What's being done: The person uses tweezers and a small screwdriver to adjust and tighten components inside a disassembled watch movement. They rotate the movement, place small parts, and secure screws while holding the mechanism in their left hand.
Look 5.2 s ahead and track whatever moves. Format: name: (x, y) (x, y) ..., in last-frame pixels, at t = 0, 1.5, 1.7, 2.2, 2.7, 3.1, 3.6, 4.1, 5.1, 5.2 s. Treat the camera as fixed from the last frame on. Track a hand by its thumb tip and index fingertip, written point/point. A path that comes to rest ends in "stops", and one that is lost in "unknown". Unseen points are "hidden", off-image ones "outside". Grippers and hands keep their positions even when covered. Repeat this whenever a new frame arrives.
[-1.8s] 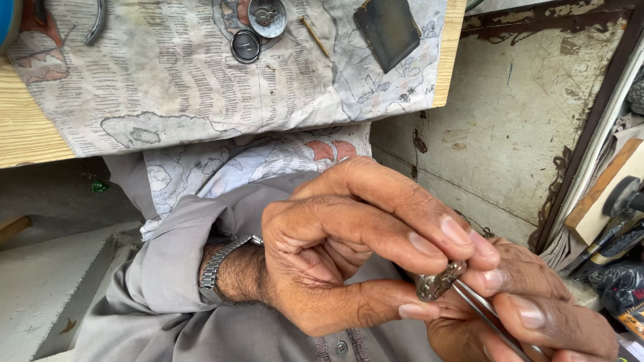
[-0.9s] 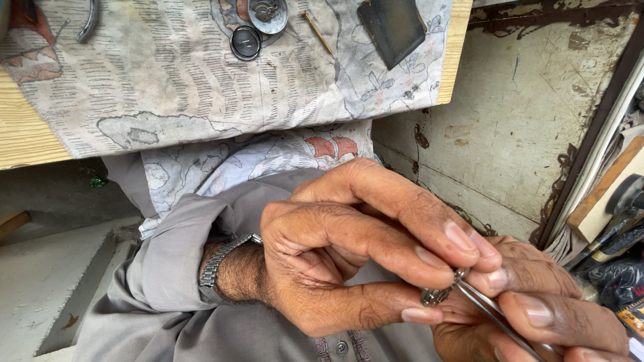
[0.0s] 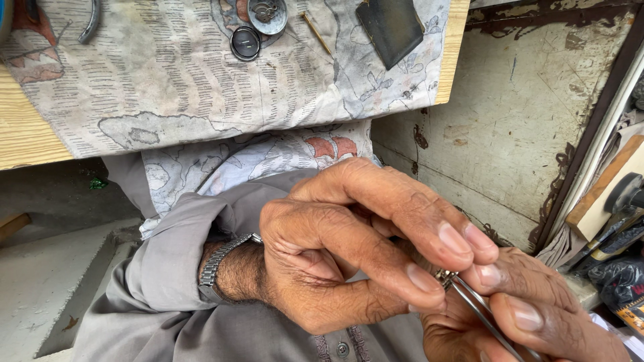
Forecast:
round metal watch movement: (444, 278) (462, 276) (461, 276) (446, 270) (439, 271) (441, 273) (443, 264) (457, 277) (447, 293) (438, 288)
steel tweezers: (493, 321) (316, 41) (312, 40) (588, 191) (504, 324) (506, 321) (580, 317) (318, 22) (338, 11) (343, 13)
left hand: (425, 299)/(413, 282) (441, 298)/(459, 248) (438, 291)/(461, 240) (428, 294)/(451, 232) (416, 289)/(440, 227) (416, 296)/(436, 241) (421, 289)/(446, 228) (433, 299)/(465, 245) (415, 308)/(436, 266) (408, 304)/(433, 260)
right hand: (507, 290)/(444, 285) (293, 44)/(303, 24) (284, 37)/(294, 16) (558, 232)/(574, 208) (496, 329)/(539, 302) (504, 323)/(553, 314) (541, 300)/(568, 266) (285, 24)/(296, 6) (310, 24)/outside (319, 25)/outside

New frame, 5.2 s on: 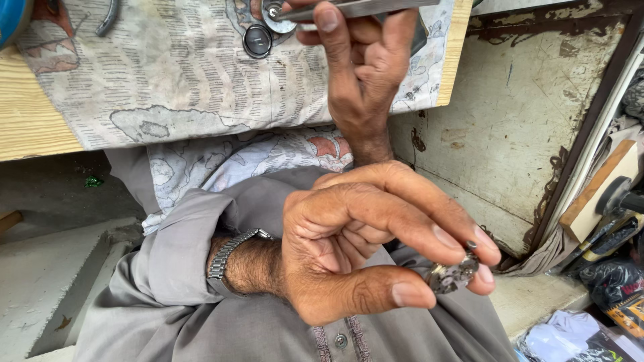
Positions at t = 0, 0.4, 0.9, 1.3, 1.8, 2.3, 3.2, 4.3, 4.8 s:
round metal watch movement: (452, 275) (451, 276) (450, 274) (450, 268) (456, 257) (451, 258) (336, 238) (427, 258) (429, 259)
steel tweezers: (357, 8) (456, 59) (452, 135) (537, 345) (543, 340) (551, 323) (454, 103) (476, 312) (482, 313)
left hand: (421, 291)/(448, 247) (412, 284)/(449, 250) (410, 275)/(441, 250) (418, 274)/(441, 248) (421, 273)/(433, 242) (419, 279)/(427, 242) (310, 265)/(299, 209) (399, 265)/(421, 242) (403, 266)/(423, 244)
right hand: (333, 18)/outside (452, 66)/(462, 50) (449, 143)/(470, 125) (536, 354)/(585, 336) (555, 341)/(573, 314) (541, 341)/(563, 311) (429, 98)/(436, 90) (447, 279)/(430, 267) (479, 282)/(459, 277)

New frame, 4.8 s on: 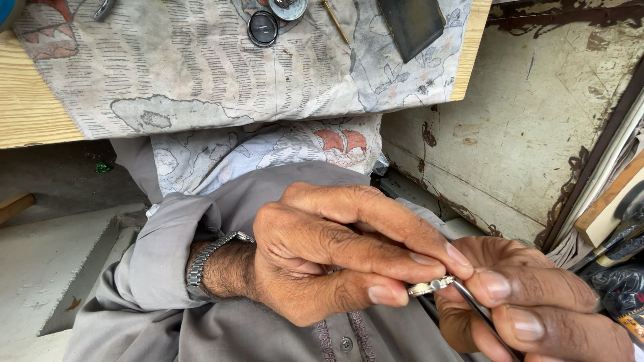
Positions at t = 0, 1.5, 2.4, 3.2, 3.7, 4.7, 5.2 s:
round metal watch movement: (431, 286) (431, 279) (418, 263) (416, 293) (424, 293) (420, 296) (431, 291)
steel tweezers: (488, 322) (485, 325) (465, 318) (476, 322) (495, 323) (498, 325) (518, 343)
left hand: (403, 290)/(425, 269) (386, 261)/(420, 258) (383, 234)/(412, 251) (399, 321)/(419, 263) (401, 303)/(423, 270) (398, 305)/(418, 273) (405, 296)/(432, 273)
right hand: (486, 290)/(465, 283) (498, 295)/(460, 306) (464, 272)/(495, 278) (499, 328)/(517, 293) (553, 335)/(518, 290) (546, 320)/(521, 284) (498, 335)/(550, 331)

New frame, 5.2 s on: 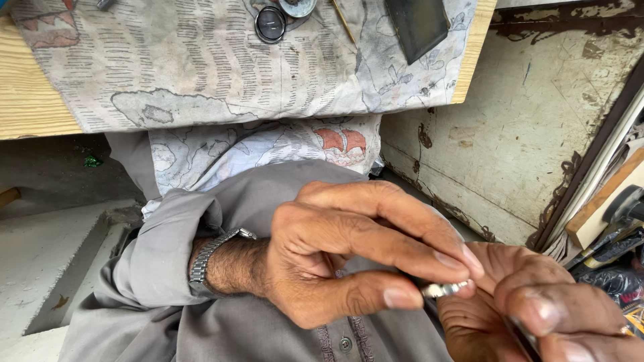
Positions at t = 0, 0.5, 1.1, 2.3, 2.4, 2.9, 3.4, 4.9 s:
round metal watch movement: (446, 289) (435, 270) (447, 268) (447, 292) (447, 288) (441, 278) (456, 271) (444, 281)
steel tweezers: (523, 340) (486, 339) (510, 321) (513, 329) (498, 321) (496, 311) (510, 307) (541, 331)
left hand: (418, 293)/(448, 271) (406, 260)/(432, 249) (431, 280)/(442, 281) (418, 322)/(437, 271) (417, 313)/(432, 263) (417, 305)/(429, 258) (415, 296)/(446, 240) (423, 310)/(444, 243)
right hand: (502, 332)/(556, 329) (493, 328)/(522, 310) (506, 337)/(550, 320) outside/(552, 338) outside/(553, 336) (502, 349)/(541, 324) (531, 349)/(582, 325) (544, 360)/(582, 332)

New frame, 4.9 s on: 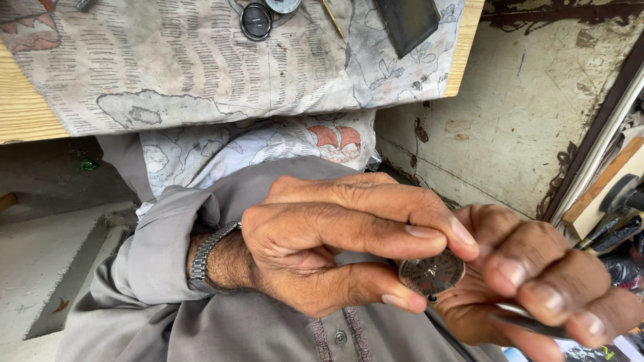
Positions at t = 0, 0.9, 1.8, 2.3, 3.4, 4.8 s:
round metal watch movement: (432, 270) (421, 253) (422, 262) (425, 264) (418, 252) (418, 247)
steel tweezers: (533, 323) (474, 295) (483, 299) (494, 305) (472, 289) (475, 275)
left hand: (413, 301)/(429, 232) (414, 289)/(420, 222) (411, 295)/(418, 226) (409, 295)/(415, 224) (406, 285)/(415, 218) (403, 278)/(411, 213)
right hand: (536, 351)/(573, 322) (501, 330)/(532, 311) (502, 333)/(528, 303) (495, 340)/(544, 307) (492, 320)/(528, 294) (483, 309)/(526, 281)

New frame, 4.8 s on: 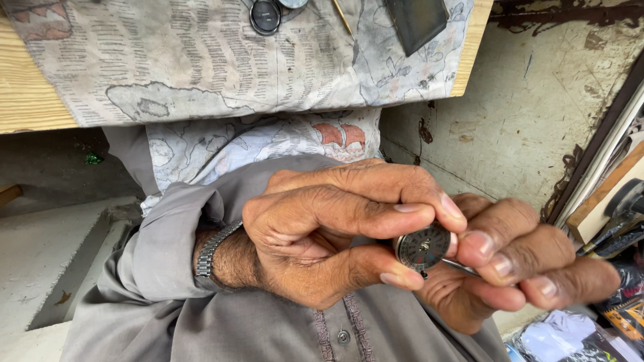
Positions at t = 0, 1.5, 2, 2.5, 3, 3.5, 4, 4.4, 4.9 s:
round metal watch movement: (423, 246) (443, 268) (442, 269) (440, 268) (419, 207) (449, 269) (446, 265) (400, 214) (242, 177)
steel tweezers: (480, 275) (506, 318) (500, 310) (492, 307) (468, 278) (489, 332) (485, 329) (470, 232) (445, 58)
left hand: (406, 278)/(417, 212) (420, 270)/(428, 243) (416, 271)/(429, 239) (416, 269)/(428, 241) (396, 208)/(410, 194) (415, 270)/(440, 252) (418, 276)/(437, 255) (369, 236)/(381, 191) (203, 208)/(194, 132)
right hand: (487, 309)/(533, 282) (483, 338)/(563, 317) (493, 346)/(551, 321) (497, 346)/(551, 319) (448, 303)/(519, 302) (444, 287)/(507, 296) (466, 317)/(507, 295) (473, 261)/(529, 248) (397, 60)/(412, 49)

